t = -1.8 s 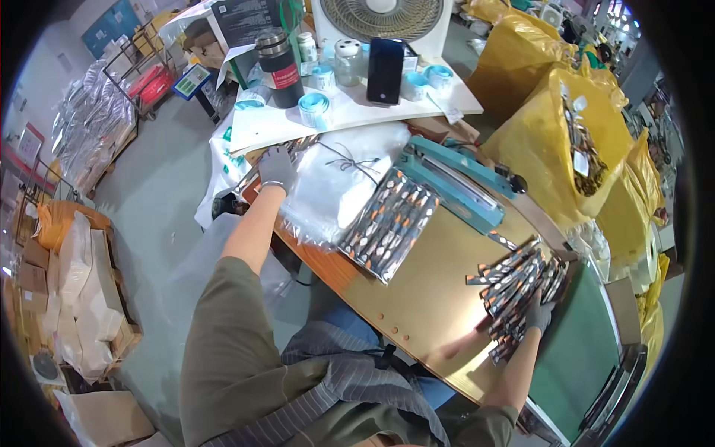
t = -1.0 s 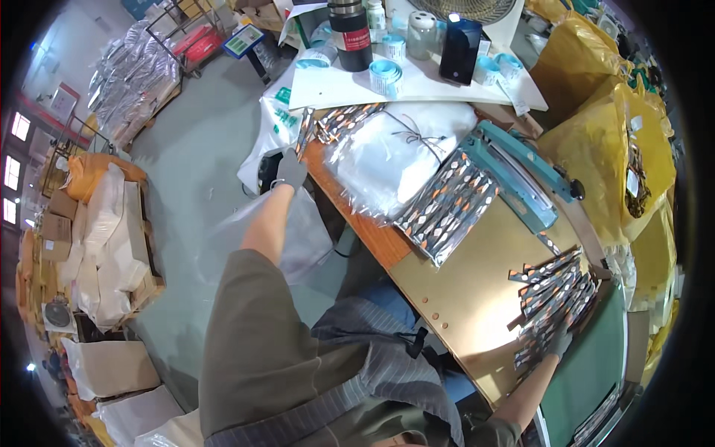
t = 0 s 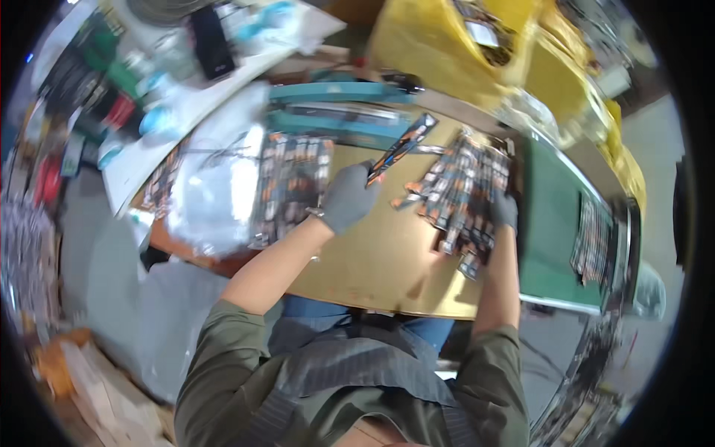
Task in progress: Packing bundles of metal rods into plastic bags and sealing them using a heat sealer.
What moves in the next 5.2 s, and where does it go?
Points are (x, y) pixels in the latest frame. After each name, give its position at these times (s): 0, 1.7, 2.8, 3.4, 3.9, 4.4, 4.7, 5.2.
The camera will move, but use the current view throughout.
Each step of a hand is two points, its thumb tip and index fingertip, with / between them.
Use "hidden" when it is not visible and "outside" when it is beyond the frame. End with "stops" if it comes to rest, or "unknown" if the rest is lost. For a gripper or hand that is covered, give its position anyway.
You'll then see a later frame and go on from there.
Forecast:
teal heat sealer arm: (341, 93) (341, 93) (341, 93) (341, 93) (341, 93) (341, 93) (357, 91) (355, 105)
bundle of wrapped rods: (467, 199) (366, 335) (381, 339) (435, 261) (440, 278) (361, 258) (355, 205) (344, 182)
clear plastic bag: hidden (233, 196) (406, 276) (435, 260) (441, 269) (365, 254) (357, 199) (344, 179)
left hand: (383, 180)/(382, 168) (282, 220)/(271, 207) (367, 323)/(357, 324) (379, 236)/(372, 233) (421, 239)/(429, 220) (388, 240)/(384, 189) (370, 175)/(364, 162) (335, 160)/(316, 152)
right hand: (497, 194)/(504, 197) (373, 278)/(366, 274) (421, 305)/(393, 288) (493, 267)/(498, 260) (520, 249)/(519, 241) (428, 184)/(438, 193) (416, 72)/(435, 71) (420, 100)/(426, 106)

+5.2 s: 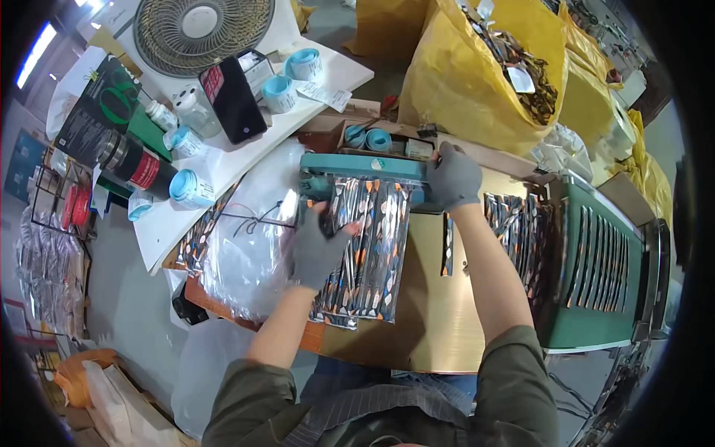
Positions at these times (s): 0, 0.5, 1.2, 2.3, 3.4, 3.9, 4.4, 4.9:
filled bag of wrapped rods: (331, 299) (331, 299) (148, 429) hidden hidden hidden hidden hidden
bundle of wrapped rods: (366, 248) (363, 242) (157, 384) hidden hidden hidden hidden hidden
clear plastic bag: (366, 246) (363, 239) (155, 383) hidden hidden hidden hidden hidden
bundle of wrapped rods: (516, 240) (516, 240) (516, 240) (516, 240) (508, 253) (485, 254) (464, 264) (459, 307)
clear plastic bag: hidden hidden hidden (225, 314) (441, 284) (439, 260) stops
large translucent plastic sack: (212, 369) (212, 369) (230, 401) (212, 365) stops
left hand: (355, 228)/(335, 218) (310, 229)/(301, 225) (193, 407)/(189, 410) (215, 325)/(210, 314) (444, 276)/(437, 236) (495, 239)/(465, 230) (477, 237)/(465, 241) (454, 366)/(451, 273)
right hand: (437, 152)/(443, 157) (413, 190)/(426, 180) (180, 401)/(168, 375) (417, 338)/(432, 316) (520, 232)/(549, 215) (496, 235)/(502, 235) (479, 248)/(465, 247) (465, 366)/(503, 278)

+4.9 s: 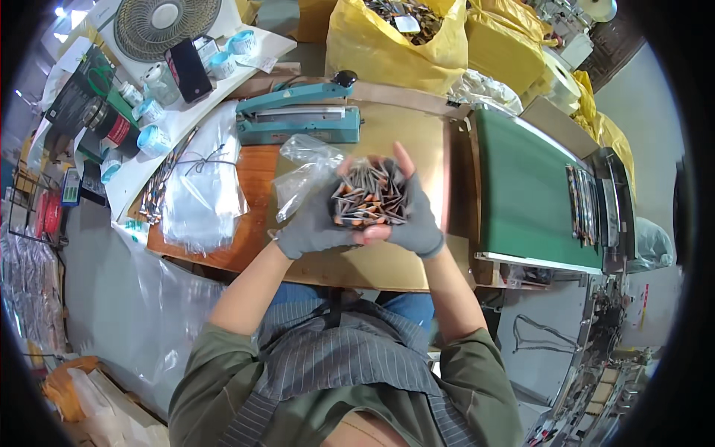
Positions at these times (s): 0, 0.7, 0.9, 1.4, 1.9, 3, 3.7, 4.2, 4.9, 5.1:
bundle of wrapped rods: (369, 196) (346, 302) (344, 302) (354, 284) (363, 186) (297, 166) (300, 167) (287, 189) stops
clear plastic bag: (304, 170) (318, 218) (300, 236) (355, 275) (365, 178) (298, 164) (300, 165) (287, 187) stops
clear plastic bag: hidden hidden hidden hidden hidden hidden hidden hidden (205, 193) (286, 206)
left hand: (369, 242)/(351, 161) (317, 212)/(320, 204) (322, 255)/(318, 249) (355, 232)/(339, 227) (327, 146)/(325, 152) (296, 139)/(297, 146) (292, 162)/(289, 169) (166, 188)/(162, 193) (206, 192)/(212, 194) (300, 240)/(299, 230)
right hand: (372, 229)/(391, 150) (356, 230)/(330, 213) (366, 212)/(332, 202) (392, 236)/(395, 234) (440, 143)/(437, 142) (311, 59)/(327, 54) (346, 97)/(362, 95) (365, 254)/(376, 230) (366, 246)/(374, 226) (347, 241)/(340, 239)

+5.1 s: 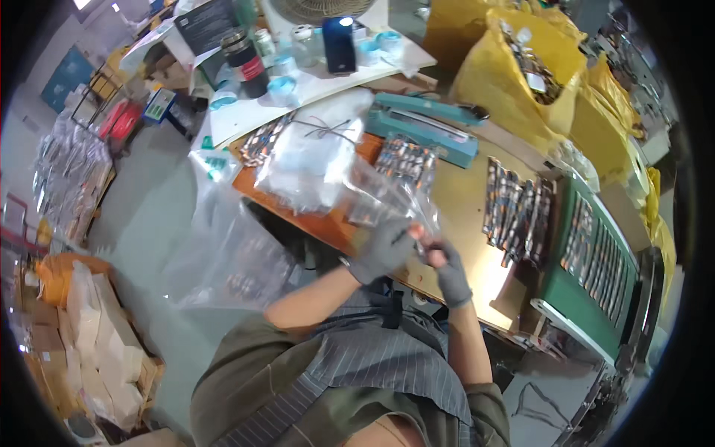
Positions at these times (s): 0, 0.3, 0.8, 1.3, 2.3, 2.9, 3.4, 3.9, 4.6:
bundle of wrapped rods: (517, 212) (517, 212) (517, 212) (511, 211) (462, 278) (433, 303) (432, 309) (510, 208) (484, 204)
clear plastic bag: (391, 199) (428, 249) (392, 192) (452, 197) (449, 216) (435, 201) (421, 276) (490, 191) (464, 206)
left hand: (402, 231)/(402, 221) (418, 225)/(433, 238) (447, 204)/(443, 190) (502, 199)/(481, 182) (444, 253)/(454, 234) (453, 237)/(463, 218) (425, 282)/(422, 274) (464, 170)/(457, 165) (497, 165)/(491, 125)
right hand: (435, 246)/(427, 244) (465, 251)/(472, 252) (611, 277)/(613, 289) (527, 191)/(540, 207) (463, 234)/(487, 199) (449, 219)/(441, 216) (447, 279)/(454, 279) (527, 210)/(534, 208) (511, 196)/(515, 208)

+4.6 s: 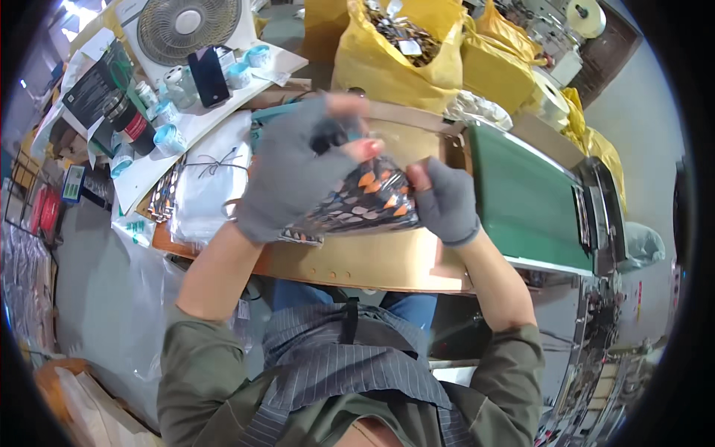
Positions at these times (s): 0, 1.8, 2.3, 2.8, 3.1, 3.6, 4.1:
bundle of wrapped rods: (299, 235) (228, 280) (187, 339) hidden hidden hidden hidden
clear plastic bag: (299, 235) (228, 280) (187, 339) hidden hidden hidden hidden
bundle of wrapped rods: (357, 199) (206, 278) (176, 338) hidden hidden hidden hidden
clear plastic bag: (357, 199) (235, 264) (186, 335) hidden hidden hidden hidden
large translucent plastic sack: (175, 314) (175, 314) (179, 334) (200, 316) stops
patterned rod wrappers: hidden hidden hidden hidden hidden (555, 190) (514, 174)
left hand: (368, 150)/(355, 109) (193, 267)/(190, 255) (136, 372)/(151, 377) (118, 351)/(112, 351) (202, 252)/(194, 240) (343, 238)/(338, 214) (384, 185)/(392, 214)
right hand: (406, 172)/(415, 181) (245, 260)/(232, 257) (172, 333)/(160, 316) (198, 253)/(190, 225) (354, 263)/(368, 241) (558, 204)/(563, 203) (543, 207)/(545, 197)

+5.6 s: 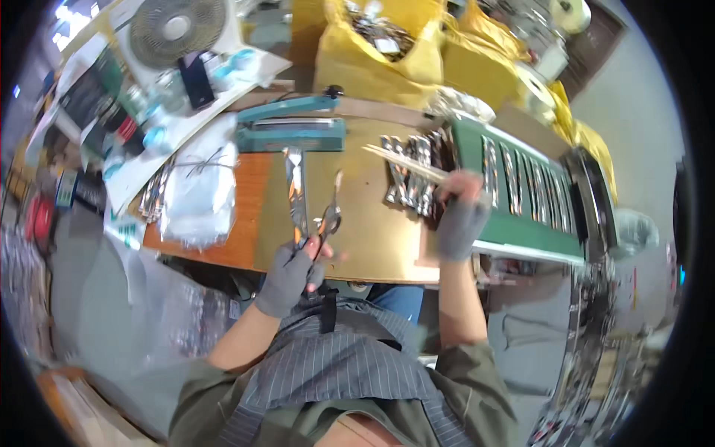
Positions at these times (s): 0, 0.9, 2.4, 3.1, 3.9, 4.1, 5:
patterned rod wrappers: (307, 212) (327, 190) (435, 270) (347, 201) (408, 260) (431, 275) (162, 183)
bare wooden sticks: (408, 164) (324, 239) (487, 247) (563, 369) hidden hidden hidden
left hand: (321, 238)/(333, 257) (332, 216)/(343, 235) (425, 275)/(410, 290) (342, 211)/(338, 209) (401, 290)/(395, 291) (415, 311)/(414, 306) (167, 186)/(160, 184)
right hand: (440, 198)/(429, 199) (363, 280)/(360, 265) (500, 229)/(482, 244) (569, 378)/(571, 389) (435, 310)/(424, 293) (440, 291)/(424, 282) (433, 146)/(461, 143)

